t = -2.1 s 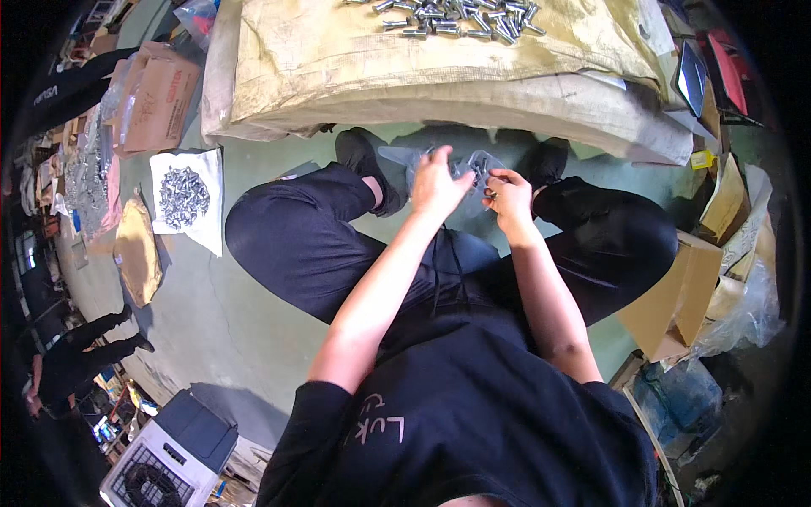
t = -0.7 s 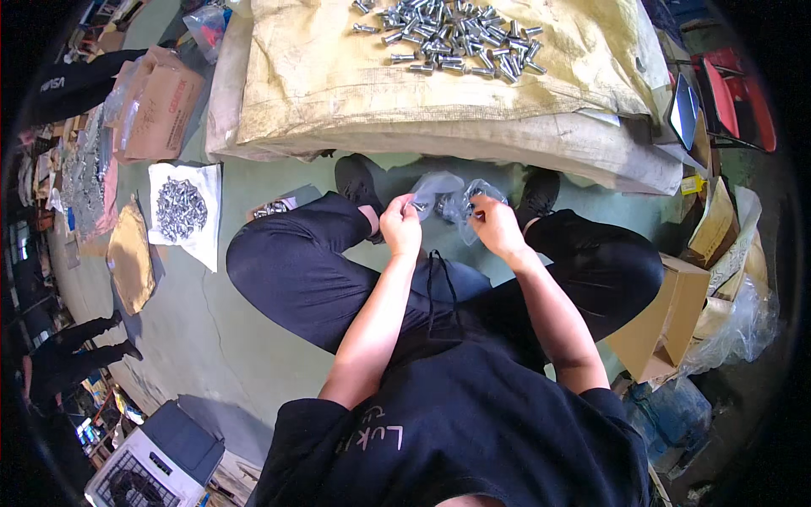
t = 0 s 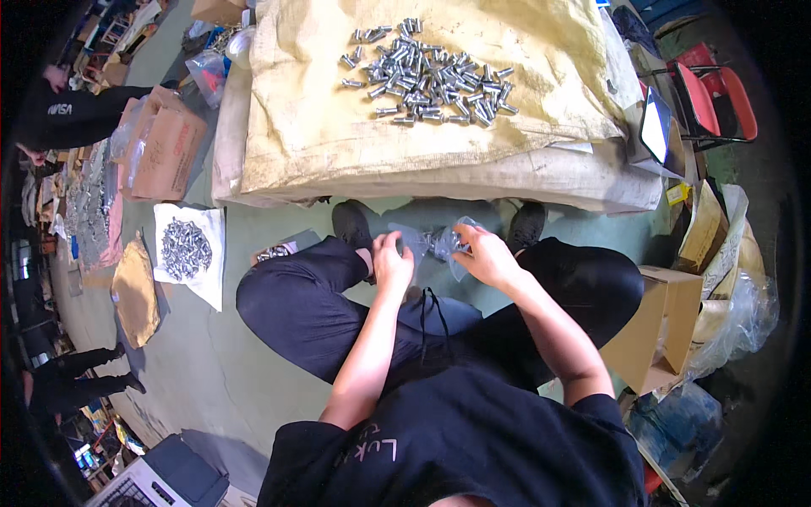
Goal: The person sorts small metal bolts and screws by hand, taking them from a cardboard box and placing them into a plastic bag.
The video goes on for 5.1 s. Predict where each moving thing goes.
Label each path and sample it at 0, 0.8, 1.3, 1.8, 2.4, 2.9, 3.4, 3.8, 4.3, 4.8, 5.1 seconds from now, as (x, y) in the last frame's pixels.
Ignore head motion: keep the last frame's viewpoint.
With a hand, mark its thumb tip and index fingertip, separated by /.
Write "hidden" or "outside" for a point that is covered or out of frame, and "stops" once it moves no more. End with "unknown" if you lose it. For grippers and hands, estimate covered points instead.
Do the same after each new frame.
clear plastic bag of bolts: (459, 243) (485, 223) (487, 228) (485, 228) (483, 229) (486, 229) (485, 227) (473, 229) (488, 245) stops
handful of steel bolts: hidden hidden hidden (432, 78) (371, 65) (377, 65) (374, 66) (389, 114) (402, 250) (412, 268) (423, 280)
flat-headed steel bolt: hidden hidden hidden hidden hidden hidden hidden hidden (417, 221) (418, 252) (443, 236)
left hand: (404, 247)/(397, 233) (512, 106)/(513, 86) (477, 114)/(474, 93) (451, 93)/(451, 80) (363, 48)/(377, 42) (367, 45)/(378, 44) (365, 49)/(384, 44) (379, 80)/(397, 83) (391, 210)/(405, 217) (398, 240)/(406, 245) (413, 250)/(418, 248)
right hand: (458, 256)/(460, 228) (488, 264)/(484, 257) (487, 277)/(479, 266) (478, 279)/(468, 268) (467, 276)/(463, 270) (465, 273)/(462, 266) (463, 267)/(462, 261) (475, 250)/(469, 242) (431, 231)/(421, 210) (423, 273)/(426, 247) (457, 241)/(439, 230)

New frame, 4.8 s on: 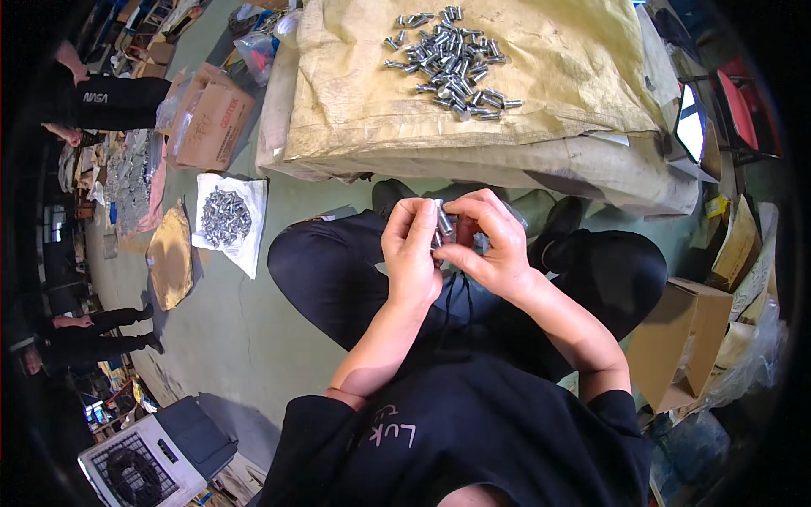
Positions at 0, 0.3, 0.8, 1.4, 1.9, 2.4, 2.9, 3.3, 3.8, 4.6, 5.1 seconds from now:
handful of steel bolts: (437, 233) (446, 245) (424, 235) (431, 245) (421, 242) (433, 254) (427, 250) (433, 257) (433, 257) (411, 247) (423, 258)
flat-headed steel bolt: (444, 217) (469, 204) (462, 214) (458, 225) (462, 228) (454, 228) (455, 232) (464, 237) (465, 236) (437, 231) (709, 165)
left hand: (425, 204)/(433, 210) (438, 214)/(444, 214) (452, 230)/(448, 210) (463, 236)/(455, 216) (449, 240)/(443, 216) (439, 238)/(445, 214) (458, 244)/(451, 218) (461, 251)/(452, 230) (457, 251)/(451, 228) (431, 239)/(428, 221) (432, 232)/(442, 218)
right hand: (447, 239)/(451, 211) (483, 210)/(466, 199) (476, 219)/(461, 199) (476, 218)/(452, 211) (473, 237)/(470, 216) (472, 244)/(473, 225) (473, 231)/(462, 217) (475, 234)/(454, 221) (468, 229)/(446, 220) (455, 235)/(451, 229) (714, 175)/(711, 173)

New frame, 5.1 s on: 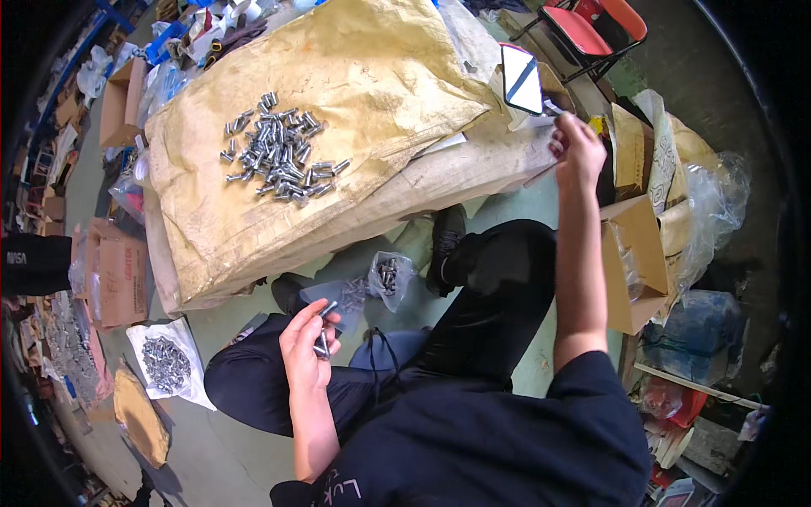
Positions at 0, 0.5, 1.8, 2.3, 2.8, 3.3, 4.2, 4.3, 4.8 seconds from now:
handful of steel bolts: (322, 342) (314, 331) (216, 421) (250, 409) (291, 393) (309, 381) (301, 368) (303, 376) (285, 379)
flat-headed steel bolt: (327, 309) (333, 305) (190, 395) hidden hidden hidden hidden hidden hidden
left hand: (317, 318)/(321, 301) (333, 323)/(325, 292) (193, 409)/(192, 401) (228, 400)/(236, 393) (251, 375)/(285, 350) (289, 355)/(302, 339) (314, 358)/(309, 349) (314, 358)/(303, 346) (303, 364)/(297, 346)
right hand: (563, 114)/(560, 114) (402, 245)/(392, 242) (344, 276)/(334, 271) (323, 294)/(315, 286) (289, 395)/(275, 379) (311, 354)/(306, 343) (312, 349)/(305, 339) (311, 356)/(304, 347) (313, 352)/(300, 339)

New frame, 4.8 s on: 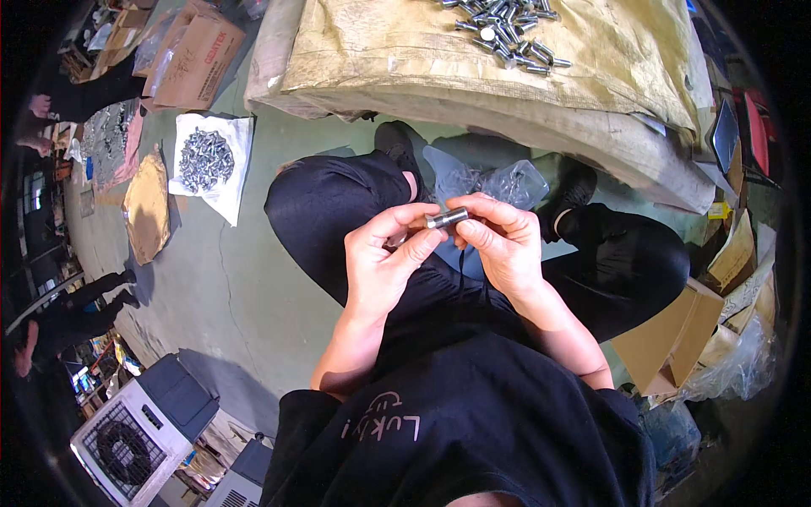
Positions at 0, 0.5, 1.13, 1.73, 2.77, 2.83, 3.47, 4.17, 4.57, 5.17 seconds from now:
handful of steel bolts: (397, 238) (398, 243) (271, 239) (311, 289) (406, 261) (407, 262) (394, 247) (392, 249) (392, 247) (397, 253)
flat-headed steel bolt: (446, 218) (450, 217) (267, 206) hidden hidden hidden hidden hidden hidden hidden
left hand: (437, 233)/(435, 206) (438, 240)/(433, 205) (252, 215)/(259, 210) (270, 259)/(299, 231) (417, 227)/(424, 208) (417, 229)/(424, 207) (432, 241)/(426, 205) (432, 244)/(426, 214) (428, 241)/(424, 221) (438, 246)/(426, 210)

